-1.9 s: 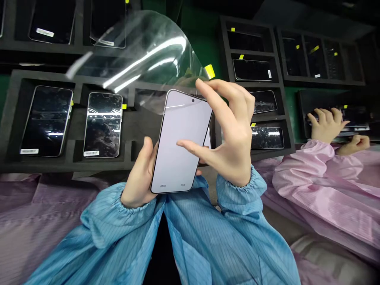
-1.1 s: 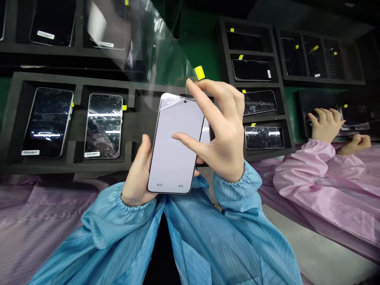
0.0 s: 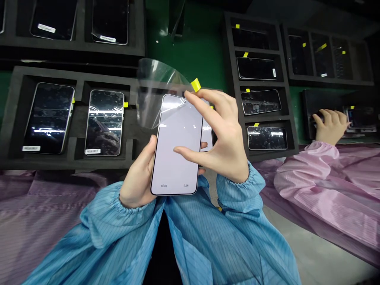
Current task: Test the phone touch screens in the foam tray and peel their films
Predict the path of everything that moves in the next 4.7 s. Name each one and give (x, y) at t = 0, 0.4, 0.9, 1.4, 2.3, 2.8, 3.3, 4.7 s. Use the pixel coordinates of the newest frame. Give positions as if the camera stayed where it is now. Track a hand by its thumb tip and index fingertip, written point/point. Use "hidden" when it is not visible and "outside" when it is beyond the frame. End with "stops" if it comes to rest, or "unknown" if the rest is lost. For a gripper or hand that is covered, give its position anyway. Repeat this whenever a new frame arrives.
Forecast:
smartphone with pale test screen: (177, 145) (177, 142) (175, 148) (179, 159) (179, 156) (173, 151) (173, 149) (165, 139)
clear protective film with yellow tab: (161, 89) (142, 60) (144, 72) (161, 79) (171, 98) (150, 101) (131, 69) (148, 142)
left hand: (159, 134)/(187, 131) (157, 134)/(188, 132) (157, 134)/(190, 134) (158, 139)/(197, 140) (160, 138)/(193, 135) (155, 136)/(179, 135) (154, 134)/(181, 129) (154, 131)/(168, 125)
right hand: (176, 141)/(180, 95) (170, 138)/(179, 90) (179, 131)/(171, 93) (193, 124)/(180, 96) (194, 123)/(177, 101) (176, 180)/(165, 116) (184, 145)/(171, 108) (183, 135)/(183, 146)

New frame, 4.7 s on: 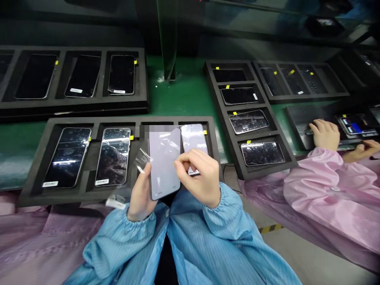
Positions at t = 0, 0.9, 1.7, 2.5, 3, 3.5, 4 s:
smartphone with pale test screen: (164, 164) (168, 166) (155, 149) stops
clear protective film with yellow tab: (148, 170) (168, 166) (155, 149) stops
left hand: (154, 159)/(167, 152) (153, 158)/(176, 153) (144, 146)/(141, 127) (144, 191)/(152, 172) (144, 195)/(151, 172) (138, 201)/(147, 171) (142, 200)/(149, 174)
right hand: (178, 162)/(178, 172) (190, 143)/(193, 150) (206, 174)/(199, 174) (201, 174)/(194, 170) stops

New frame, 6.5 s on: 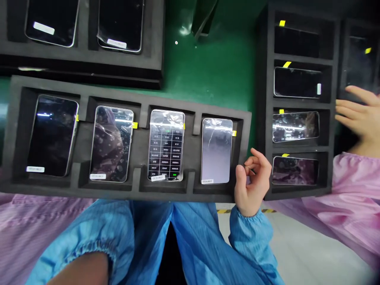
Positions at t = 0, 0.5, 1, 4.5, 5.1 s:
right hand: (238, 166)/(251, 149) (238, 165)/(253, 147) (236, 164)/(231, 150) (246, 164)/(229, 156) (250, 170)/(233, 161)

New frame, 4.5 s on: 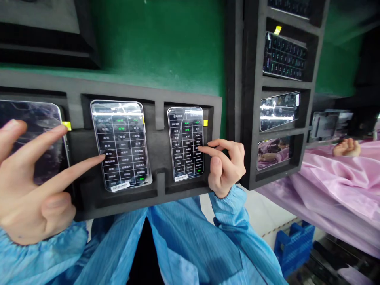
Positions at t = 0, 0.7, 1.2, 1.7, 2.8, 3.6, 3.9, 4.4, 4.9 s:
black foam tray of phones: (83, 149) (83, 149) (83, 149) (83, 149) (83, 149) (83, 149) (83, 149) (104, 161) (119, 175)
right hand: (216, 155)/(200, 148) (220, 160)/(204, 153) (220, 163)/(204, 154) (212, 156)/(200, 146) (213, 155)/(204, 145) (210, 172)/(219, 155) (208, 173)/(219, 154) (223, 170)/(231, 153) (229, 168)/(237, 149)

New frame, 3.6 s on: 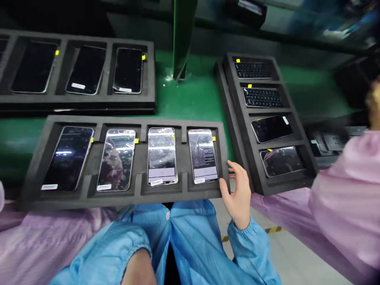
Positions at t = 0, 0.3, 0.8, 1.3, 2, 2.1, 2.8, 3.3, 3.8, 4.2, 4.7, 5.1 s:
black foam tray of phones: (141, 158) (141, 158) (151, 161) (165, 164) (160, 151) stops
right hand: (223, 177)/(228, 161) (223, 180)/(228, 161) (235, 176)/(237, 158) (238, 170)/(241, 154) (166, 167)/(157, 162) (166, 167)/(157, 162) (167, 172)/(154, 161) (177, 172)/(167, 172) (144, 189)/(140, 183) (141, 163)/(137, 147) (137, 152)/(134, 150) (137, 170)/(146, 176)

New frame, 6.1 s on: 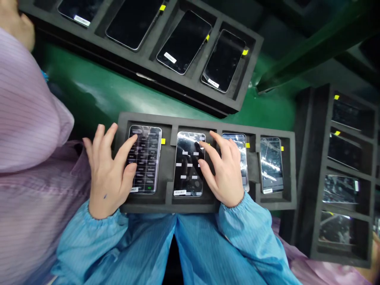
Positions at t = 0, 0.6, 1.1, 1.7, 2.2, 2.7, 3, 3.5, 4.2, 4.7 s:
left hand: (134, 162)/(137, 135) (134, 151)/(135, 130) (145, 153)/(148, 131) (152, 154)/(155, 132) (141, 168)/(148, 145) (133, 170)/(141, 146) (127, 168)/(134, 146) (131, 161)/(124, 136) (143, 183)/(154, 169) (140, 185)/(152, 169)
right hand: (201, 159)/(200, 144) (194, 155)/(193, 140) (197, 151)/(196, 138) (203, 151)/(201, 138) (200, 163)/(196, 156) (188, 167)/(185, 154) (187, 175)/(183, 165) (195, 177)/(189, 168) (205, 176)/(197, 174) (199, 175)/(193, 169)

